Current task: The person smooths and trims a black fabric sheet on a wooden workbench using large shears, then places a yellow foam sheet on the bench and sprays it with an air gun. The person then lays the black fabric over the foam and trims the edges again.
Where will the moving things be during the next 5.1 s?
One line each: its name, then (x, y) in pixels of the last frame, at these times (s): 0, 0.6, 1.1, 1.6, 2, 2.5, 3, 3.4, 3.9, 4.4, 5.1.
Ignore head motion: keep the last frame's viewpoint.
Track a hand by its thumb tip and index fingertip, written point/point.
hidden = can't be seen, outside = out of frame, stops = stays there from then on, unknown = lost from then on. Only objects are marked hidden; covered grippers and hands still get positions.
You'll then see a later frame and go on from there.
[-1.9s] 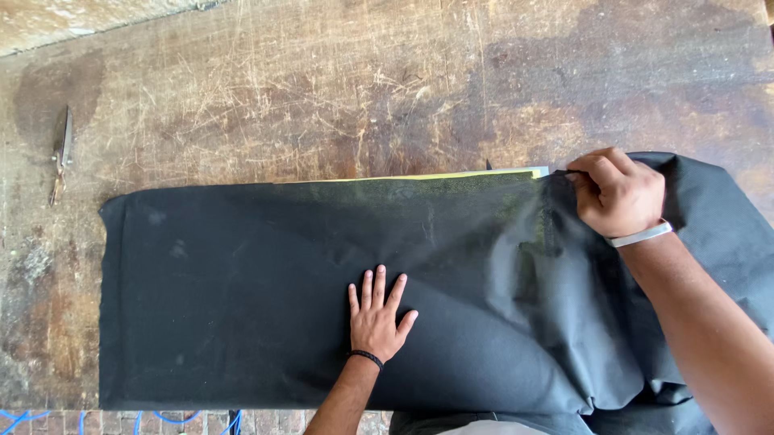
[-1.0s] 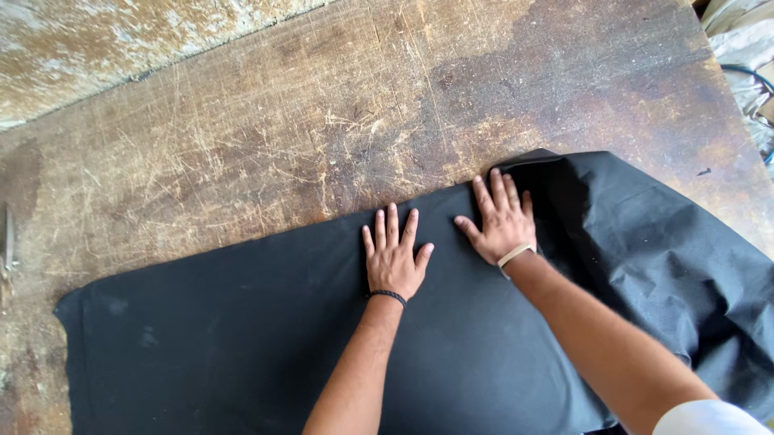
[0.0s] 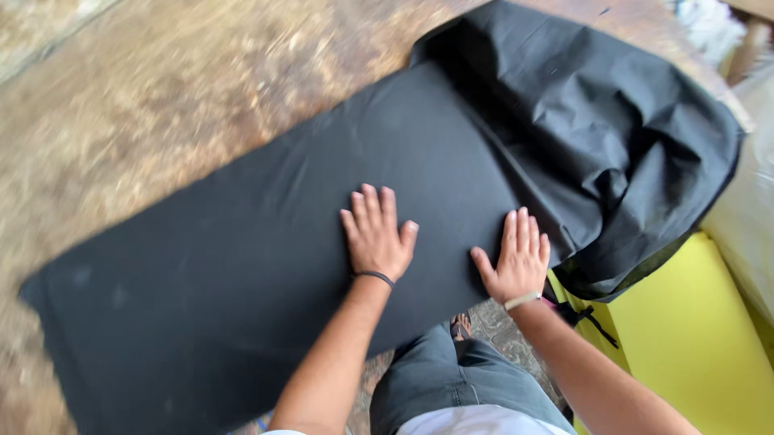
left hand: (411, 225)/(383, 191) (276, 344)/(237, 330) (187, 290)/(153, 273) (128, 251)/(93, 236) (140, 327)/(103, 324) (175, 405)/(138, 412) (407, 353)/(371, 321) (411, 255)/(382, 221) (406, 134)/(397, 94) (413, 133)/(395, 99) (326, 374)/(294, 356)
right hand: (476, 252)/(517, 214) (349, 353)/(346, 307) (213, 245)/(216, 201) (145, 249)/(139, 210) (134, 251)/(128, 212) outside (462, 299)/(491, 260) (447, 232)/(460, 189) (401, 113)/(417, 70) (459, 191)/(503, 159) (371, 371)/(360, 327)

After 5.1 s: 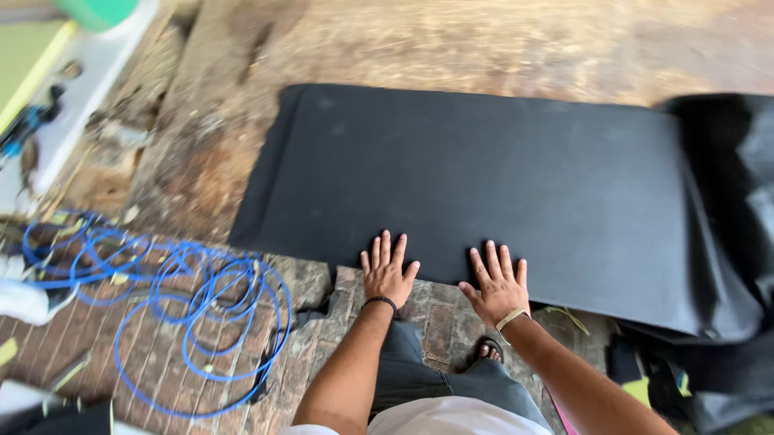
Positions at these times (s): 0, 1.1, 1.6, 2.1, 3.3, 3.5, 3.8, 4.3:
black fabric sheet with foam backing: (478, 193) (478, 193) (478, 193) (478, 193) (457, 206) (452, 203) (453, 199) (444, 202)
large metal shears: (258, 48) (258, 48) (261, 35) (261, 109) (231, 297) (228, 293) (234, 291) (239, 263)
left hand: (418, 263)/(404, 233) (272, 228)/(269, 200) (254, 217)/(264, 187) (229, 232)/(254, 185) (260, 249)/(263, 227) (262, 246)/(259, 234) (262, 243)/(258, 239) (255, 243)/(252, 240)
right hand: (460, 282)/(473, 248) (286, 122)/(314, 96) (257, 73)/(270, 55) (261, 143)/(276, 146) (221, 319)/(225, 349) (220, 312)/(227, 343) (222, 313)/(230, 342) (227, 284)/(234, 302)

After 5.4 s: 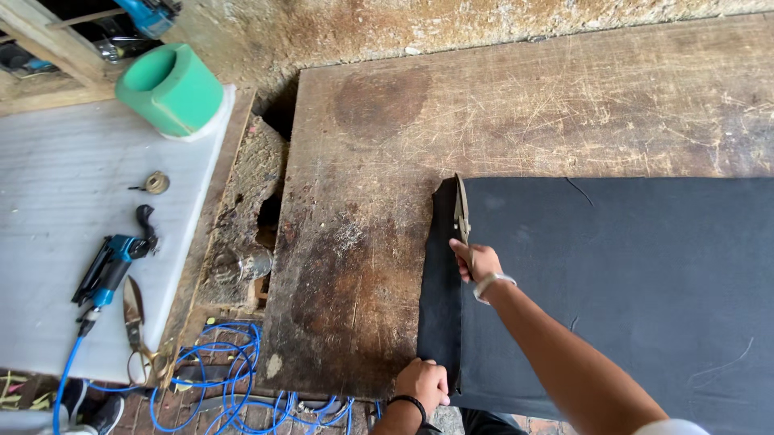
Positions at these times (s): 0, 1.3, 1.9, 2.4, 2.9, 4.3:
black fabric sheet with foam backing: (629, 296) (664, 295) (656, 287) stops
large metal shears: (463, 226) (510, 432) outside outside outside outside
narrow black fabric strip: (440, 278) (443, 331) (481, 341) outside outside hidden
left hand: (446, 404)/(442, 395) (438, 408)/(426, 394) outside outside outside outside
right hand: (452, 241)/(458, 259) outside/(558, 432) outside outside outside outside

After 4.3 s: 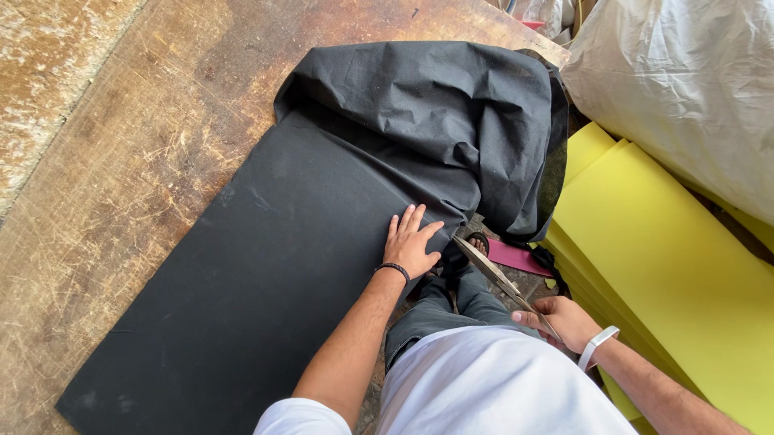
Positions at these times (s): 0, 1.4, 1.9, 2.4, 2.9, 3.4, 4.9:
black fabric sheet with foam backing: (260, 284) (254, 286) (250, 308) (232, 307) (212, 308) (206, 316) (259, 325)
large metal shears: (505, 284) (478, 264) (440, 237) (381, 195) (330, 157) (333, 147) (467, 181)
left hand: (435, 255)/(441, 224) (453, 209)/(450, 207) (446, 207)/(446, 206) (388, 153)/(390, 143) (388, 132)/(383, 122) (371, 130)/(352, 105) (435, 240)/(421, 275)
right hand: (512, 316)/(537, 335) (491, 305)/(515, 302) (448, 267)/(467, 263) (386, 222)/(407, 215) (344, 192)/(358, 185) (374, 185)/(387, 181) (499, 189)/(513, 182)

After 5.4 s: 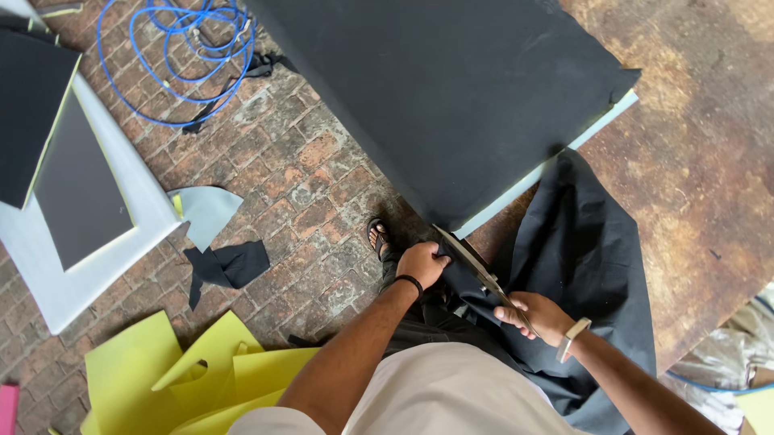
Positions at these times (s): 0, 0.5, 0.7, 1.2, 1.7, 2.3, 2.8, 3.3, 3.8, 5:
black fabric sheet with foam backing: (447, 79) (425, 92) (429, 89) (426, 89) (406, 40) (399, 33) (390, 12) outside outside (421, 3)
large metal shears: (486, 278) (474, 282) (489, 287) (470, 268) (393, 184) (363, 154) (372, 146) (360, 112) (328, 72) (329, 61)
left hand: (448, 261)/(436, 264) (435, 272)/(419, 275) (430, 270)/(419, 270) (430, 277)/(426, 261) (425, 290)/(422, 278) (363, 222)/(364, 216) (339, 103)/(340, 110) (344, 109)/(344, 117) (334, 115)/(332, 121) (319, 109)/(328, 109)
right hand: (496, 312)/(508, 324) (491, 317)/(501, 325) (506, 321)/(514, 328) (475, 299)/(488, 309) (395, 207)/(414, 223) (363, 173)/(375, 187) (378, 173)/(390, 187) (367, 132)/(379, 147) (330, 91)/(347, 107) (326, 88)/(335, 104)

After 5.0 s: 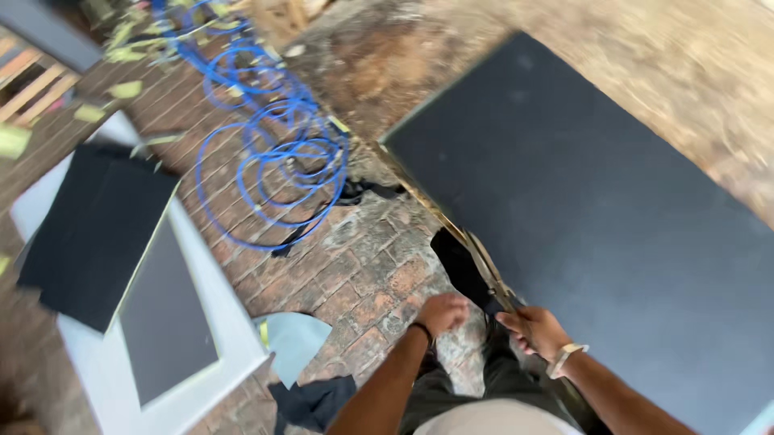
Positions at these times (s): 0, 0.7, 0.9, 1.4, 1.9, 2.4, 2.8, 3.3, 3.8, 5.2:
black fabric sheet with foam backing: (605, 230) (605, 230) (596, 248) (624, 257) (503, 215) (485, 190) (464, 163) (438, 165) (392, 154) (497, 226)
large metal shears: (497, 284) (636, 422) (647, 419) outside outside (611, 403) (570, 392) (566, 398) (547, 406) (606, 426)
left hand: (463, 310)/(466, 304) (535, 284)/(526, 290) (525, 280)/(517, 289) (551, 255)/(541, 242) (598, 371)/(576, 305) (428, 361)/(472, 338) (387, 271)/(384, 270) (480, 221)/(480, 226) (432, 187)/(428, 204) (521, 380)/(521, 380)
right hand: (499, 315)/(507, 329) outside outside outside outside (599, 430)/outside (561, 424)/outside (551, 427)/outside (528, 431)/outside outside

